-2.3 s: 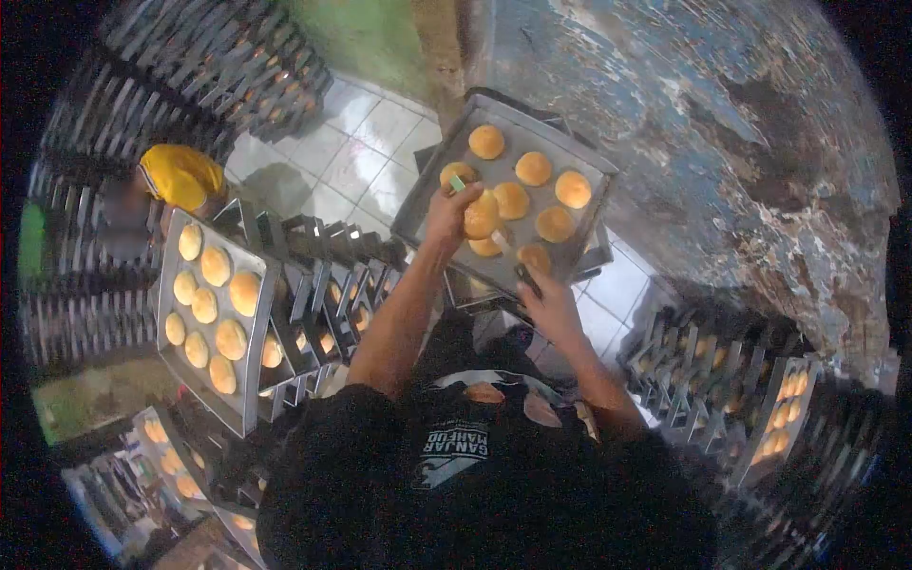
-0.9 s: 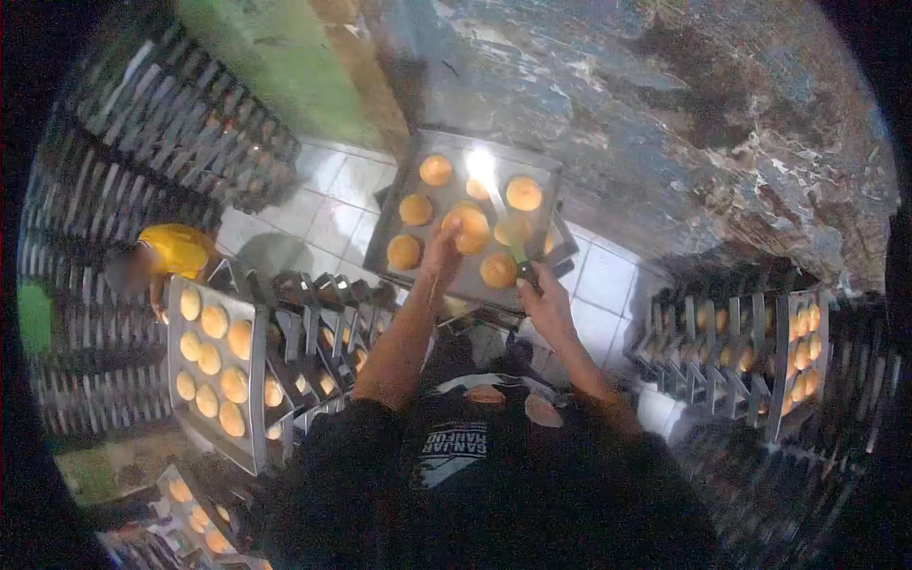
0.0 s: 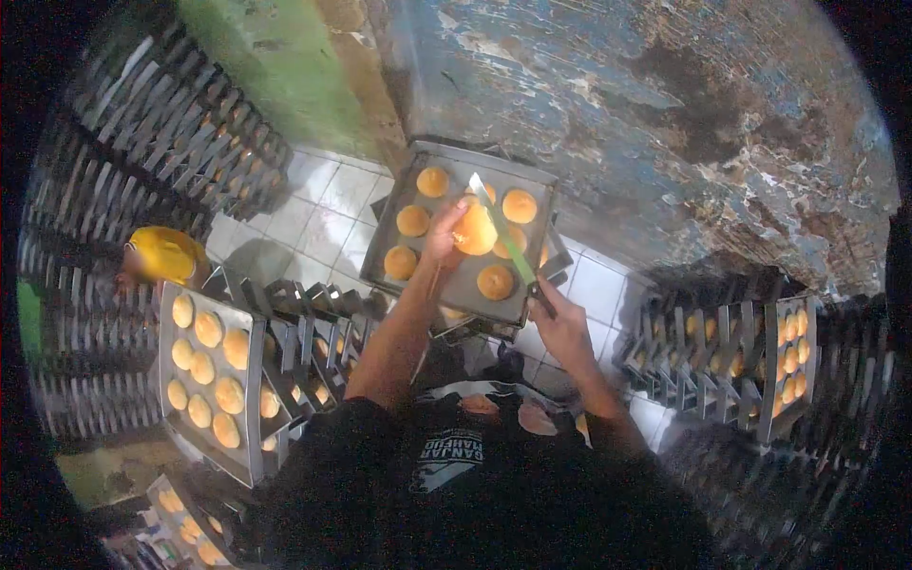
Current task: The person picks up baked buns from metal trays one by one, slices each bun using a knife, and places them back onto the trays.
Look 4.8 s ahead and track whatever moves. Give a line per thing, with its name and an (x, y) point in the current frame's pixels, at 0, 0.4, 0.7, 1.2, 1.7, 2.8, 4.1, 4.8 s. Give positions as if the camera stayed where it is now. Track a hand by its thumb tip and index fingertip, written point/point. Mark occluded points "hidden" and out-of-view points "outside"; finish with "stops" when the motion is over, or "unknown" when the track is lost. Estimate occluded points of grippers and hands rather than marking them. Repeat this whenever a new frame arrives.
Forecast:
long knife with dark handle: (510, 245) (510, 230) (507, 239) (503, 261) (484, 258) (470, 313) (527, 246) (541, 255)
round golden bun: (473, 228) (489, 237) (486, 241) (471, 243) (466, 249) (438, 260) (429, 274) (429, 274)
round golden bun: (494, 282) (494, 282) (494, 282) (494, 282) (494, 282) (494, 282) (487, 229) (510, 241)
left hand: (458, 200)/(474, 199) (483, 212)/(491, 210) (476, 207)/(485, 206) (472, 214)/(479, 215) (466, 220)/(472, 220) (432, 235)/(436, 235) (467, 207)/(484, 202) (505, 220)/(515, 212)
right hand: (531, 297)/(540, 268) (524, 284)/(532, 259) (525, 290)/(530, 261) (526, 308)/(532, 281) (509, 300)/(511, 274) (482, 344)/(485, 326) (540, 302)/(545, 275) (550, 310)/(560, 281)

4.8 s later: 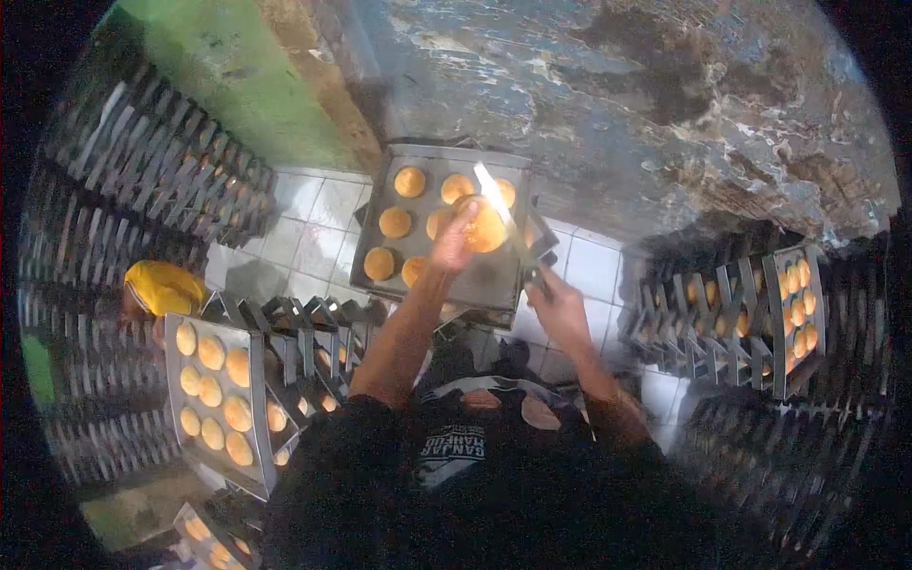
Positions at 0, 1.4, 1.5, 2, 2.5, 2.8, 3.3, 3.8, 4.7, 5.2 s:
long knife with dark handle: (513, 234) (512, 253) (507, 265) (496, 254) (501, 294) (545, 336) (553, 296) (518, 217) (526, 235) (531, 216)
round golden bun: (482, 225) (487, 235) (480, 235) (490, 230) (480, 248) (484, 281) stops
round golden bun: (492, 229) (492, 229) (492, 229) (492, 229) (492, 229) (492, 229) (501, 224) (474, 195) (485, 207) (506, 220)
left hand: (473, 205)/(483, 197) (474, 210)/(488, 212) (469, 214)/(483, 217) (475, 209)/(491, 213) (465, 230)/(470, 228) (480, 236)/(469, 239) (508, 217)/(497, 220) (450, 177)/(471, 173) (472, 184)/(483, 177) (505, 200)/(502, 189)
right hand: (530, 288)/(537, 257) (522, 289)/(527, 263) (526, 307)/(531, 279) (505, 287)/(509, 263) (515, 335)/(518, 318) (554, 381)/(558, 373) (557, 352)/(560, 338) (534, 274)/(542, 247) (544, 288)/(552, 263) (554, 271)/(559, 245)

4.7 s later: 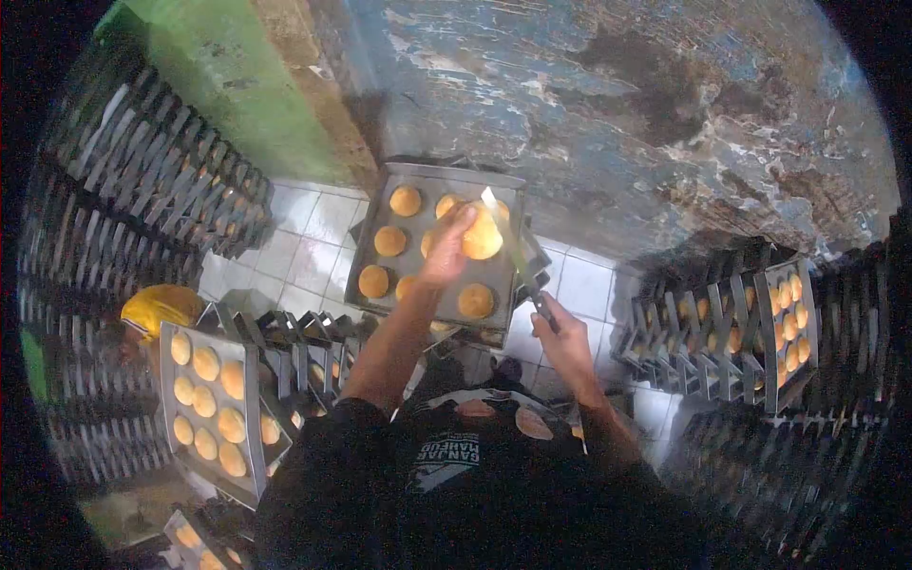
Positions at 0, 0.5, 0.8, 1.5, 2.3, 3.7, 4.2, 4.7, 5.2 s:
long knife with dark handle: (519, 258) (524, 239) (524, 248) (513, 263) (503, 305) (498, 223) (498, 240) (502, 235) (498, 246)
round golden bun: (479, 231) (498, 244) (502, 249) (490, 243) (486, 251) (490, 264) stops
round golden bun: (429, 244) (429, 244) (429, 244) (429, 244) (429, 244) (446, 214) (454, 218) (467, 229) (475, 245)
left hand: (466, 207)/(477, 200) (499, 223)/(496, 212) (501, 228)/(503, 221) (487, 217)/(495, 216) (472, 223)/(479, 225) (424, 201)/(443, 199) (429, 202)/(441, 192) (461, 212)/(463, 197) (471, 230)/(471, 212)
right hand: (535, 311)/(543, 286) (545, 294)/(551, 268) (544, 298)/(547, 272) (532, 308)/(535, 285) (510, 337)/(516, 319) (514, 284)/(523, 264) (520, 300)/(527, 269) (525, 299)/(532, 271) (515, 298)/(522, 269)

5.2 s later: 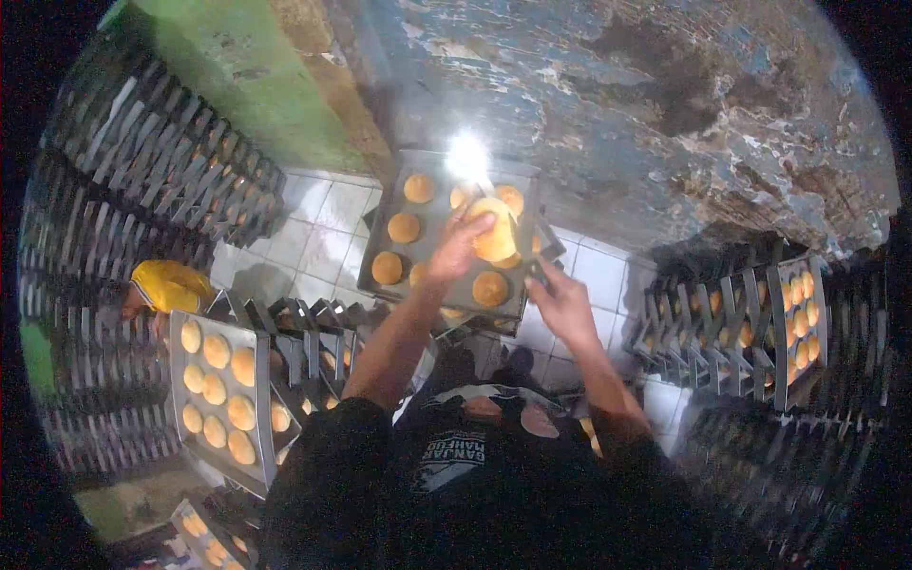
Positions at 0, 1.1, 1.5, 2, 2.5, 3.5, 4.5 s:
long knife with dark handle: (514, 231) (495, 250) (495, 237) (481, 249) (505, 293) (507, 200) (526, 210)
round golden bun: (492, 229) (470, 220) (486, 217) (468, 213) (455, 231) hidden (447, 233)
round golden bun: (462, 197) (462, 197) (462, 197) (462, 197) (462, 197) (466, 176) (499, 192)
left hand: (487, 215)/(487, 197) (466, 204)/(471, 197) (478, 198)/(487, 199) (449, 197)/(465, 198) (441, 211)/(441, 219) (440, 156)/(461, 158) (489, 169)/(496, 163)
right hand: (531, 284)/(539, 255) (517, 288)/(523, 263) (509, 279)/(519, 254) (492, 282)/(498, 264) (520, 335)/(522, 329) (524, 256)/(531, 226) (540, 268)/(547, 242)

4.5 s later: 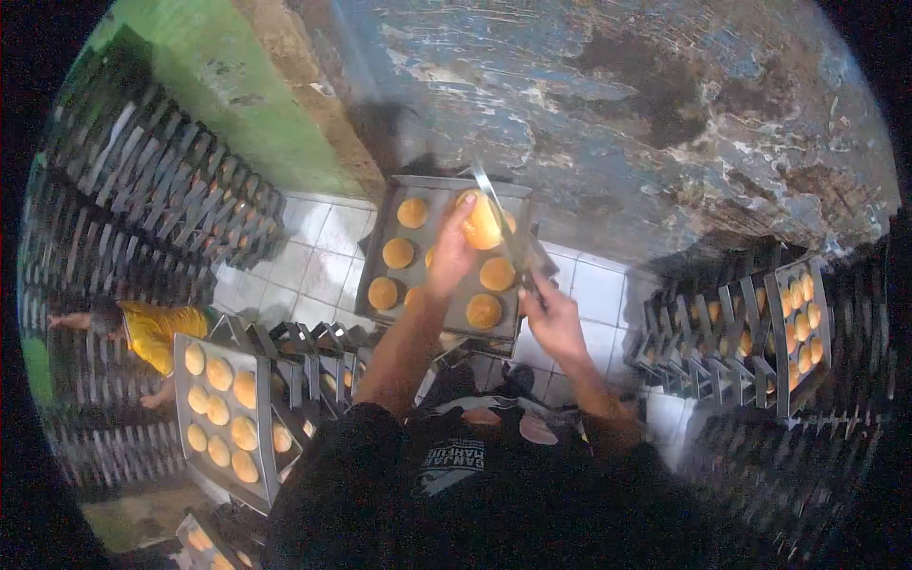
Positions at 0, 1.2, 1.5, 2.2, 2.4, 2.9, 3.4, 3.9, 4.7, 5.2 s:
long knife with dark handle: (509, 237) (501, 264) (491, 269) (469, 259) (493, 303) (502, 301) (476, 233) (491, 256) (494, 233) (474, 240)
round golden bun: (482, 221) (478, 240) (465, 236) (463, 237) (457, 230) stops
round golden bun: (412, 212) (412, 212) (412, 212) (412, 212) (412, 212) (421, 220) (431, 204) (447, 211) (474, 228) (451, 219)
left hand: (471, 199)/(478, 191) (482, 219)/(481, 199) (465, 211)/(463, 193) (448, 205)/(457, 209) (426, 201)/(430, 206) (423, 217)/(410, 207) (406, 191)/(426, 187) (422, 196)/(444, 193) (460, 208)/(471, 204) (445, 199)/(450, 192)
right hand: (524, 294)/(531, 267) (516, 312)/(520, 286) (509, 313)/(511, 289) (477, 293)/(482, 273) (507, 350)/(512, 336) (512, 342)/(515, 331) (489, 287)/(497, 264) (506, 315)/(512, 285) (503, 287)/(510, 262) (486, 290)/(493, 269)

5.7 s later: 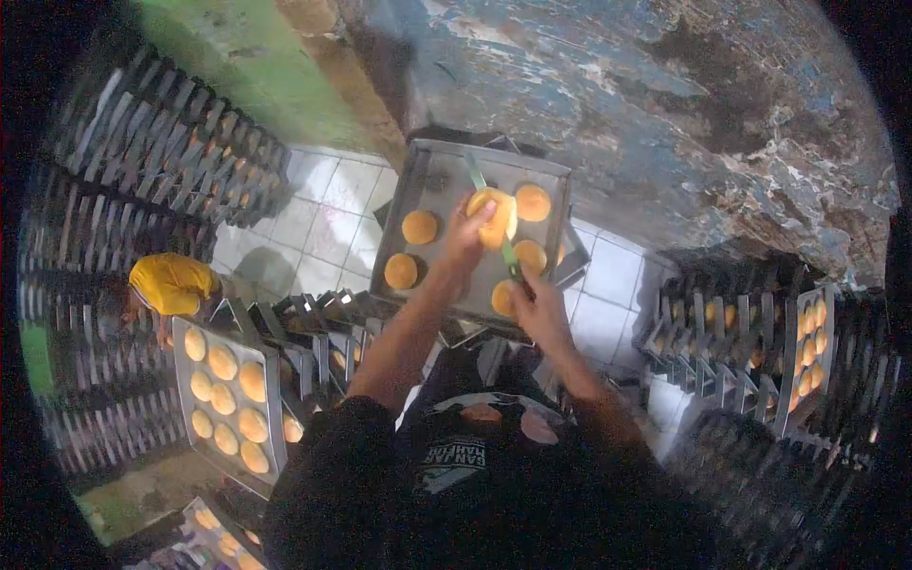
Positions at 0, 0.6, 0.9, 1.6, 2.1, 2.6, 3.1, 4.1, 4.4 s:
long knife with dark handle: (503, 239) (478, 252) (518, 279) (594, 275) (601, 246) (606, 259) (614, 255) (582, 268) (565, 279)
round golden bun: (492, 218) (461, 196) (441, 176) (448, 181) stops
round golden bun: (532, 204) (532, 204) (532, 204) (543, 214) (546, 181) (560, 201) (576, 240) (562, 234) (554, 228)
left hand: (490, 202)/(487, 192) (444, 173)/(453, 177) (426, 163)/(420, 173) (558, 219)/(547, 205) (528, 164)/(545, 158) (561, 189)/(568, 175) (587, 232)/(583, 205) (568, 218)/(561, 200) (553, 206)/(556, 194)
right hand: (510, 287)/(516, 268) (487, 284)/(491, 268) (531, 334)/(533, 320) (590, 345)/(594, 329) (605, 316)/(608, 287) (608, 320)/(612, 287) (614, 318)/(615, 287) (586, 326)/(588, 299) (566, 322)/(570, 298)

